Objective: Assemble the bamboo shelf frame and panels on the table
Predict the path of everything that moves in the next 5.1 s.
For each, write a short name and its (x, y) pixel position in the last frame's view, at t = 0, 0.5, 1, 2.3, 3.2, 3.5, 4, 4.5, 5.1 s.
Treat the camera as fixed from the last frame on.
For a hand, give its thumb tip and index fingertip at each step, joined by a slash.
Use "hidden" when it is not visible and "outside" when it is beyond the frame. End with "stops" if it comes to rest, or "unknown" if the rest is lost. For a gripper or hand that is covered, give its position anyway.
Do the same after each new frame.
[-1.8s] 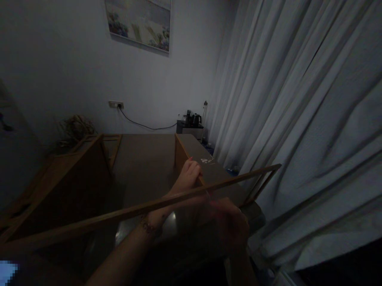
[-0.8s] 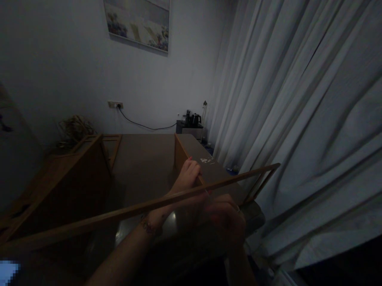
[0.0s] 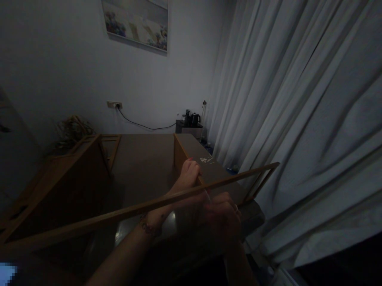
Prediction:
small screwdriver: (210, 200) (212, 199) (210, 198) (210, 200) (210, 199) (210, 199) (210, 198) (211, 204) (221, 206)
right hand: (209, 212)/(207, 211) (220, 201)/(216, 199) (213, 210)/(212, 206) (213, 213)/(203, 205) (209, 213)/(206, 210) (211, 213)/(206, 210) (213, 208)/(207, 210) (211, 210)/(205, 212) (228, 219)/(218, 219)

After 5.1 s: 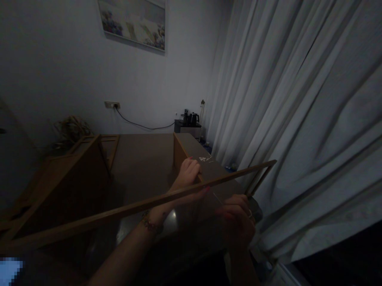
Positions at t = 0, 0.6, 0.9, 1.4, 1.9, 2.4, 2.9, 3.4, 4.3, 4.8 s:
left hand: (212, 187)/(200, 179) (212, 188)/(199, 179) (212, 189)/(200, 178) (211, 190)/(200, 178) (211, 192)/(200, 178) (210, 196)/(201, 179) (211, 189)/(201, 178) (211, 191)/(200, 178) (209, 189)/(200, 178) (211, 191)/(200, 178)
right hand: (227, 213)/(218, 215) (227, 213)/(219, 217) (236, 200)/(224, 211) (218, 199)/(215, 203) (181, 243)/(179, 228) (208, 189)/(212, 194) (208, 189)/(212, 187) stops

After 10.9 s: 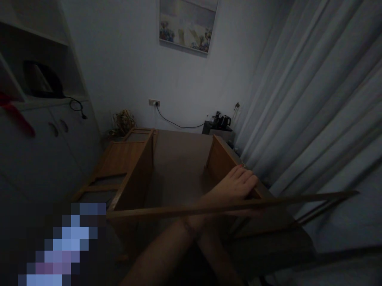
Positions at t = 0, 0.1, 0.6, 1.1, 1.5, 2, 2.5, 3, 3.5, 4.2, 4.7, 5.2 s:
bamboo shelf panel: (223, 163) (223, 163) (231, 164) (234, 167) (236, 167) (232, 168) (229, 167) (232, 168) (231, 167) stops
left hand: (268, 216)/(254, 190) (269, 217)/(255, 192) (263, 212)/(251, 192) (254, 206)/(246, 188) (257, 208)/(248, 188) (256, 208)/(245, 188) (259, 209)/(244, 189) (263, 210)/(246, 190) (262, 210)/(246, 190) (264, 209)/(245, 190) (263, 213)/(245, 189) (263, 212)/(245, 190)
right hand: (186, 212)/(189, 205) (189, 224)/(191, 220) (252, 260)/(239, 251) (241, 253)/(229, 249) (236, 249)/(229, 248) (236, 247)/(231, 251) (237, 249)/(233, 255) (238, 254)/(232, 254) (236, 250)/(233, 256) (228, 241)/(230, 234) (229, 240)/(229, 239) (229, 241)/(231, 232)

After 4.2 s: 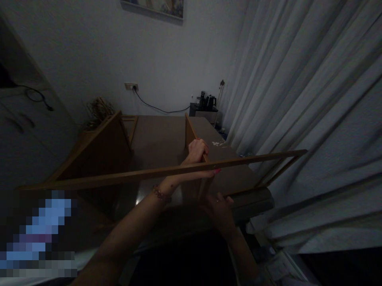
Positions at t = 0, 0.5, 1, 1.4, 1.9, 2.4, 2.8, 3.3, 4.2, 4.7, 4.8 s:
bamboo side frame with attached end panel: (171, 171) (172, 170) (172, 172) (175, 177) (180, 185) (185, 191) (187, 191) (192, 193) (191, 190) (183, 186) (179, 184)
left hand: (219, 170)/(205, 157) (219, 174)/(205, 156) (219, 173)/(205, 157) (218, 175)/(208, 157) (217, 168)/(207, 159) (217, 178)/(210, 160) (218, 180)/(213, 160) (215, 179)/(215, 156) (215, 174)/(215, 155) (218, 176)/(212, 158) (217, 176)/(212, 159)
right hand: (201, 203)/(203, 198) (200, 202)/(202, 201) (200, 203)/(204, 196) (202, 205)/(205, 200) (205, 206)/(207, 208) (206, 207)/(206, 209) (207, 212)/(208, 216) (206, 214)/(209, 211) (207, 211)/(209, 204) (206, 207)/(206, 208) (205, 204)/(205, 204)

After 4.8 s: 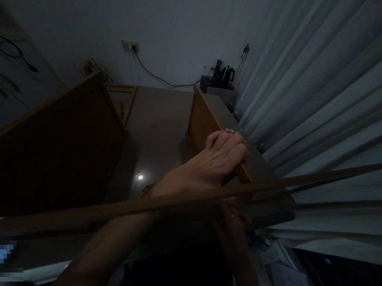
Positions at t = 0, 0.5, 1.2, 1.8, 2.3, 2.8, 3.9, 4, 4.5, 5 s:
bamboo side frame with attached end panel: (185, 199) (180, 186) (177, 185) (175, 185) (175, 186) (177, 189) stops
bamboo shelf panel: (204, 128) (209, 128) stops
left hand: (249, 196)/(243, 166) (251, 195)/(239, 163) (252, 197)/(239, 165) (254, 195)/(242, 166) (256, 197)/(244, 167) (254, 199)/(246, 169) (253, 199)/(246, 170) (253, 199)/(246, 170) (256, 201)/(249, 173) (255, 201)/(245, 171)
right hand: (214, 211)/(214, 208) (212, 210)/(213, 205) (212, 215)/(218, 203) (241, 246)/(233, 245) (221, 252)/(215, 245) (212, 247)/(205, 241) (213, 247)/(202, 242) (214, 247)/(203, 243) (214, 247)/(204, 244) (219, 251)/(212, 243)

